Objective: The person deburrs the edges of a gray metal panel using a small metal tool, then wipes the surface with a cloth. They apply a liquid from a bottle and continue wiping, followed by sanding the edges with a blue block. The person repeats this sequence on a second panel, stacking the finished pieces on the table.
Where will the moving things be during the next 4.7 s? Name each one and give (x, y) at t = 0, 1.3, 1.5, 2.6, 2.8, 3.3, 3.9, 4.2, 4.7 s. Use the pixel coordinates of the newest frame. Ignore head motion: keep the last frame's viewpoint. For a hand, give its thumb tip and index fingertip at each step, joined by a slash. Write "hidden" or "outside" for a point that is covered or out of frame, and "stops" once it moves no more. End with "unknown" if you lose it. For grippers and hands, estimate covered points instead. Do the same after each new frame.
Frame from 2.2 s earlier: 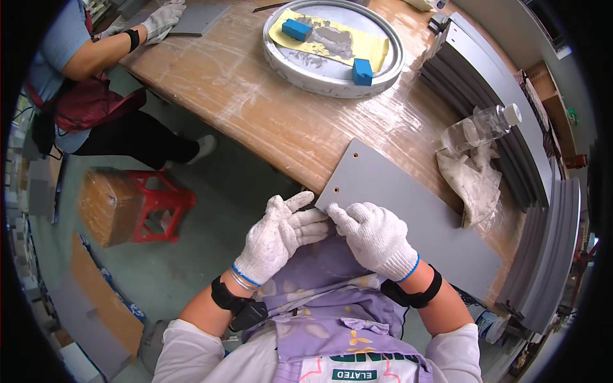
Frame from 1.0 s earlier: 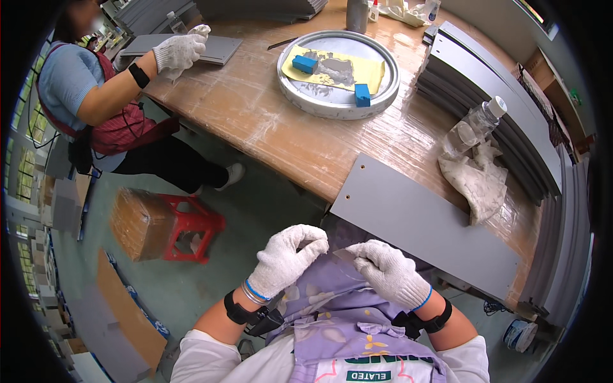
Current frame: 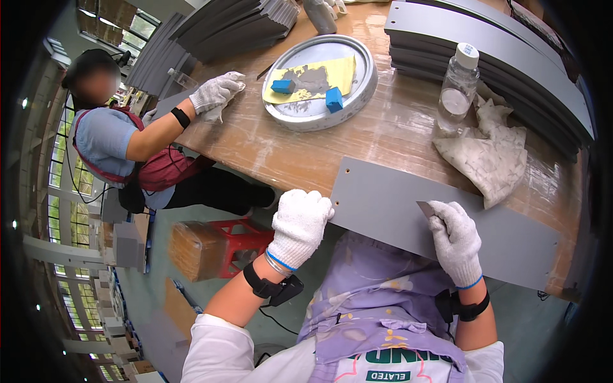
small metal blade: (425, 209) (425, 210) (424, 209) (434, 207) (522, 194) (536, 172) stops
stained white cloth: (487, 156) (487, 156) (487, 156) (487, 156) (487, 156) (474, 150) (527, 270) (442, 228) (541, 282)
left hand: (327, 212)/(323, 213) (327, 190)/(320, 185) (357, 226)/(360, 193) (380, 254)/(386, 215) (383, 256)/(389, 216) (350, 241)/(338, 204) (338, 210)/(324, 183) (331, 203)/(324, 183) (320, 197)/(316, 179)
right hand: (436, 220)/(432, 205) (437, 221)/(433, 207) (436, 221)/(431, 206) (450, 217)/(447, 202) (528, 186)/(524, 176) (481, 165)/(494, 129) (555, 245)/(560, 234) (376, 226)/(393, 183) (549, 272)/(561, 262)

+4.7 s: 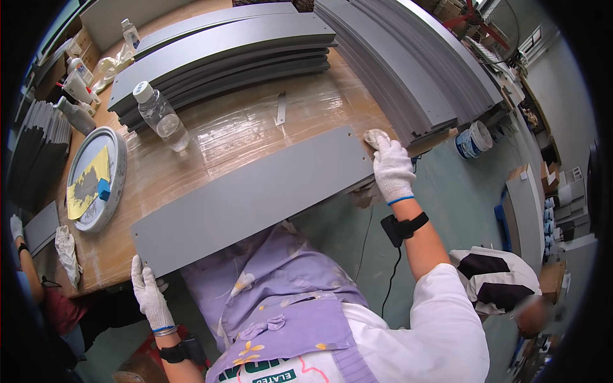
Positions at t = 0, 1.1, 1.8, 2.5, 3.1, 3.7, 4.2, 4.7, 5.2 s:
gray panel with drilled holes: (257, 196) (257, 196) (245, 195) (240, 199) (240, 199) (240, 199) (258, 193) (248, 178) (249, 157)
stained white cloth: (372, 168) (326, 177) (163, 246) (181, 210) (322, 142) (414, 172) (411, 198) (376, 183) (206, 140)
left hand: (145, 268)/(136, 257) (146, 268)/(137, 258) (139, 286)/(155, 268) (160, 273)/(147, 261) (150, 255)/(124, 246) (305, 271)/(299, 234) (229, 249)/(211, 212) (165, 250)/(155, 227) (168, 205)/(153, 194)
right hand: (373, 155)/(379, 138) (321, 151)/(329, 127) (176, 240)/(159, 215) (216, 185)/(207, 155) (335, 159)/(326, 135) (444, 164)/(426, 152) (431, 178)/(420, 159) (396, 151)/(373, 127) (222, 158)/(208, 136)

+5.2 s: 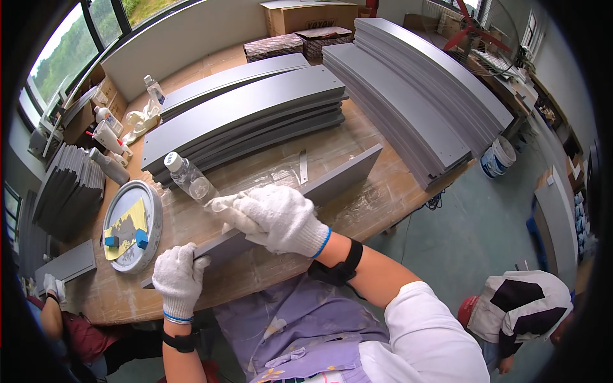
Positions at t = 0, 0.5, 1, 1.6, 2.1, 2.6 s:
gray panel with drilled holes: (278, 213) (268, 221) (275, 243) (279, 253) (271, 248) (284, 251)
stained white cloth: (235, 209) (405, 167) (384, 202) (292, 242) (237, 312) (177, 331)
left hand: (204, 258)/(191, 248) (159, 278)/(153, 268) (174, 279)/(185, 278) (182, 300)/(188, 283) (155, 307)/(189, 284) (157, 307)/(182, 288)
right hand: (251, 221)/(237, 203) (418, 134)/(403, 131) (395, 154)/(381, 153) (296, 245)/(310, 198) (248, 317)/(235, 304) (196, 330)/(179, 319)

